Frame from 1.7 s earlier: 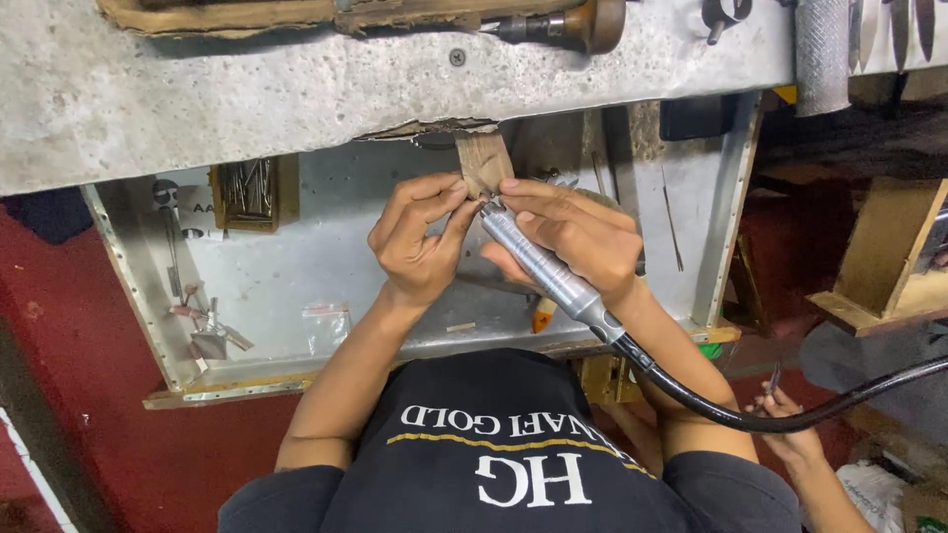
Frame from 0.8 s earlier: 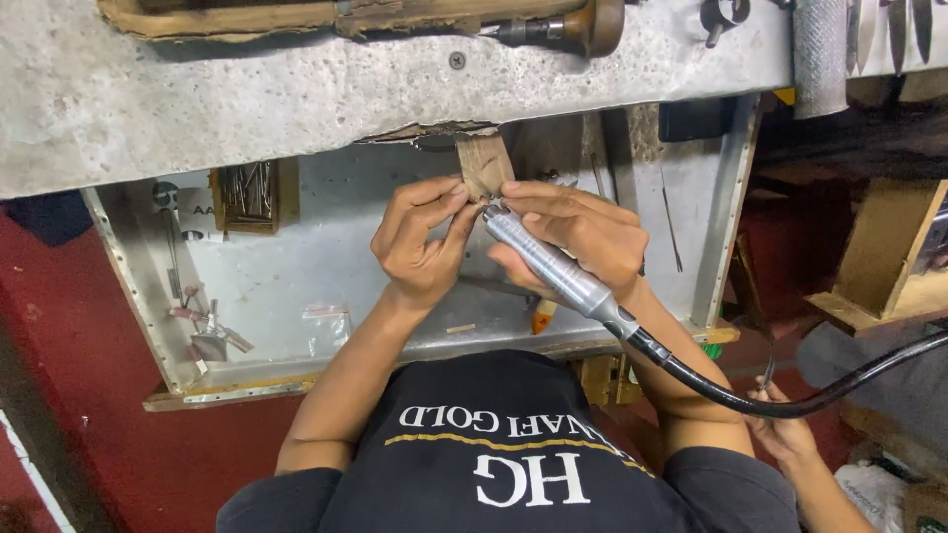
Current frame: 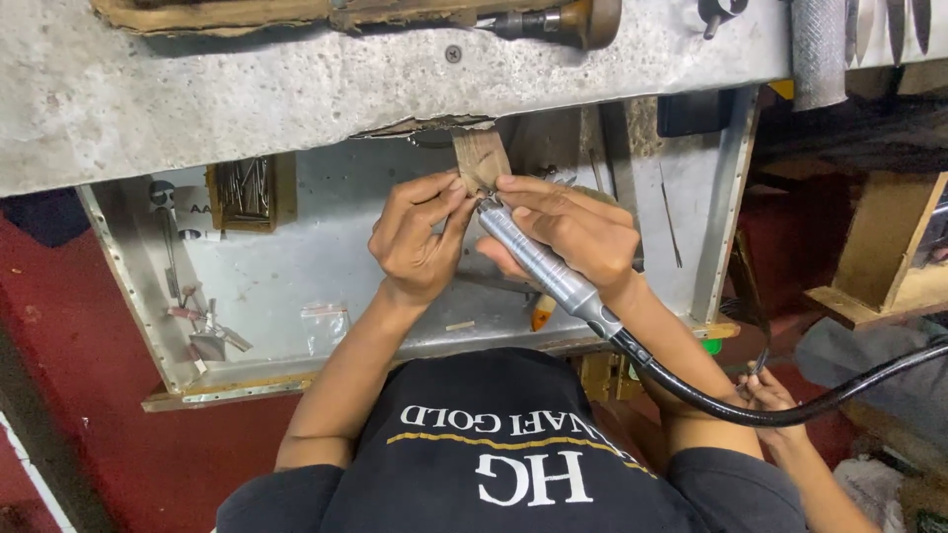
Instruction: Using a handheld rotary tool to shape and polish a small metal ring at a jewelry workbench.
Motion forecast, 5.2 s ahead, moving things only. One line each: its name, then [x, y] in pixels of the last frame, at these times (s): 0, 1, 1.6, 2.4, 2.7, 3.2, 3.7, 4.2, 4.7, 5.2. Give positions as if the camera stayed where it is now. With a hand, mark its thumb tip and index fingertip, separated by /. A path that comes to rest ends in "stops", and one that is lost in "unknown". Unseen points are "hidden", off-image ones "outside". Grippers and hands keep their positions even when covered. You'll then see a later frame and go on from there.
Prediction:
silver rotary tool handpiece with black flexible shaft: [547, 268] [568, 264] [721, 232] [722, 236] [744, 233] [757, 221] [756, 212] [871, 109] outside outside
small gold ring: [472, 194] [474, 197] [413, 244] [422, 259] [435, 293] [402, 268] [401, 262] [405, 239] [412, 226] [410, 221]
left hand: [472, 191]/[463, 185] [474, 191]/[460, 188] [388, 242]/[414, 236] [397, 263]/[423, 245] [461, 304]/[431, 264] [385, 274]/[402, 257] [375, 267]/[398, 257] [404, 248]/[398, 226] [414, 237]/[406, 210] [415, 235]/[406, 207]
right hand: [487, 236]/[516, 224] [494, 235]/[526, 217] [743, 214]/[705, 190] [699, 208]/[700, 201] [718, 196]/[720, 191] [739, 182]/[743, 174] [738, 175]/[744, 170] [827, 24]/[832, 51] outside outside

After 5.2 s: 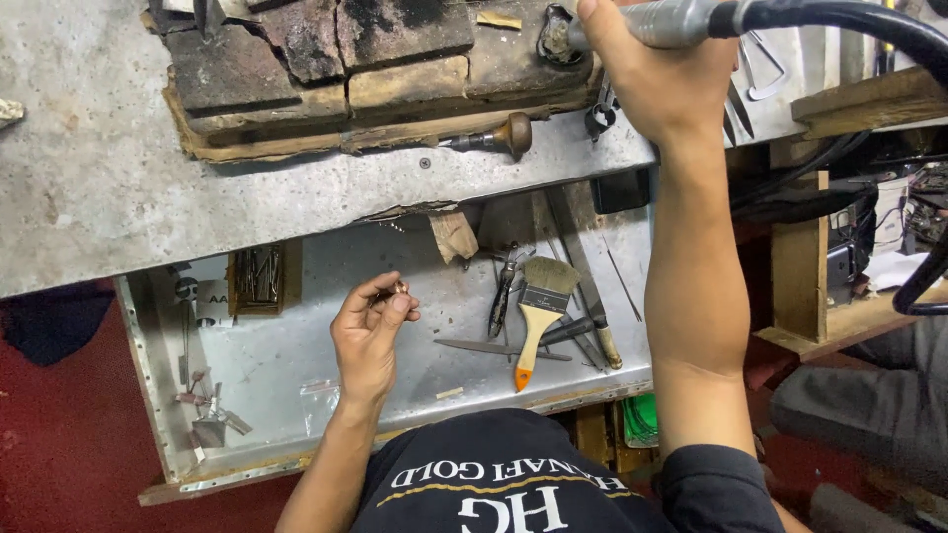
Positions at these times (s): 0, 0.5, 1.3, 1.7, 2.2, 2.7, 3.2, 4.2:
silver rotary tool handpiece with black flexible shaft: [656, 24] [650, 35] [570, 278] [568, 283] [523, 311] [524, 319] [523, 318] [515, 321]
small gold ring: [400, 289] [404, 287] hidden hidden [457, 298] [459, 307] [455, 307] [448, 305]
left hand: [405, 299]/[396, 278] [414, 300]/[398, 273] [428, 281]/[418, 275] [433, 274]/[425, 272] [453, 307]/[451, 299] [452, 320]/[447, 285] [448, 309]/[447, 308] [439, 311]/[442, 304]
right hand: outside [582, 2]/[634, 55] [525, 274]/[523, 245] [521, 283]/[520, 249] [473, 308]/[477, 284] [481, 311]/[482, 297] [478, 305]/[482, 293] [482, 308]/[477, 299]

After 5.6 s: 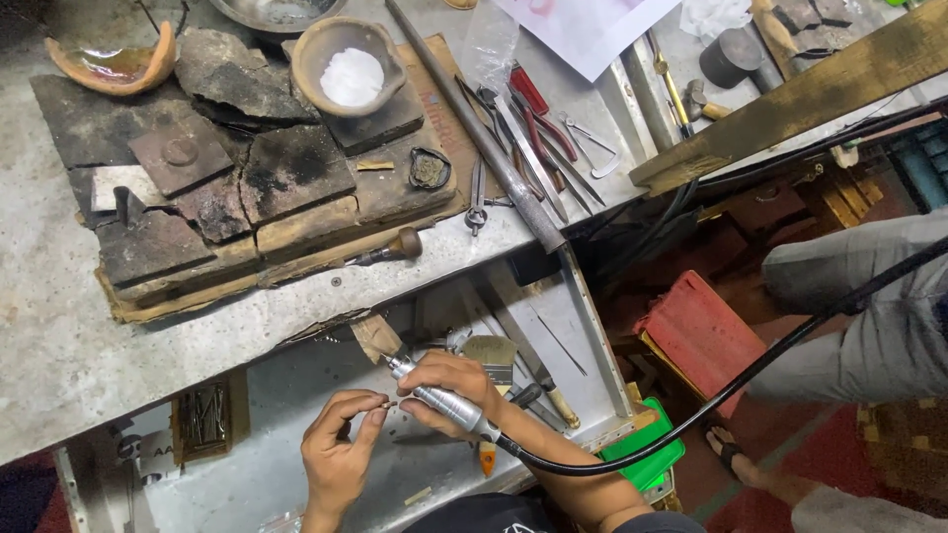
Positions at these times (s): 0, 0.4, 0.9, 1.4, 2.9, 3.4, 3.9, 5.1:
silver rotary tool handpiece with black flexible shaft: [443, 398] [453, 399] [494, 373] [484, 384] [436, 390] stops
small gold ring: [390, 404] [380, 388] [368, 368] [377, 366] stops
left hand: [379, 410]/[383, 401] [379, 400]/[378, 398] [370, 376]/[363, 356] [378, 372]/[363, 354] [378, 365]/[360, 353] stops
right hand: [401, 407]/[401, 385] [407, 405]/[406, 387] [478, 368]/[466, 347] [451, 379]/[455, 354] [390, 388]/[410, 371] stops

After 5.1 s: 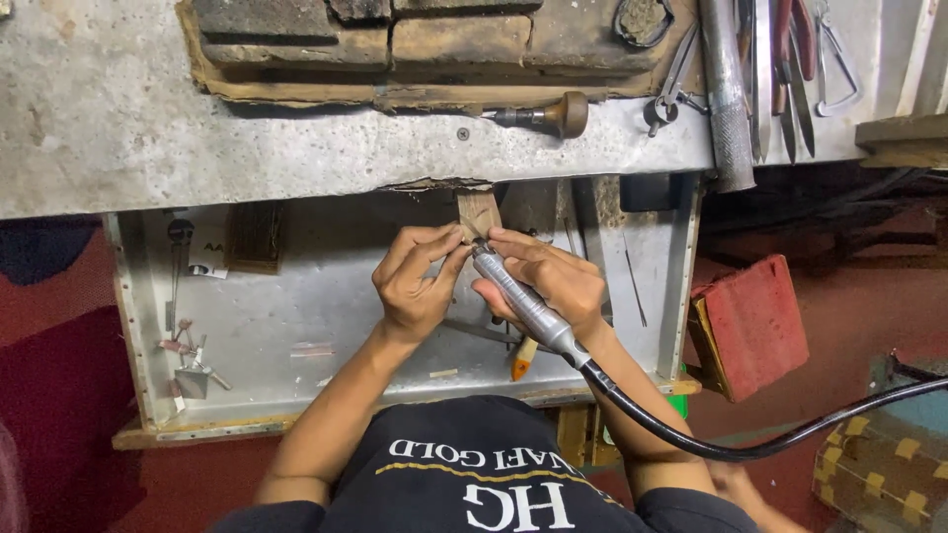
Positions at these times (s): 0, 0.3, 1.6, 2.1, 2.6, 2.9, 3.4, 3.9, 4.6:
silver rotary tool handpiece with black flexible shaft: [529, 303] [531, 304] [549, 305] stops
right hand: [482, 280]/[508, 273] [484, 278]/[510, 276] [500, 281]/[521, 267] stops

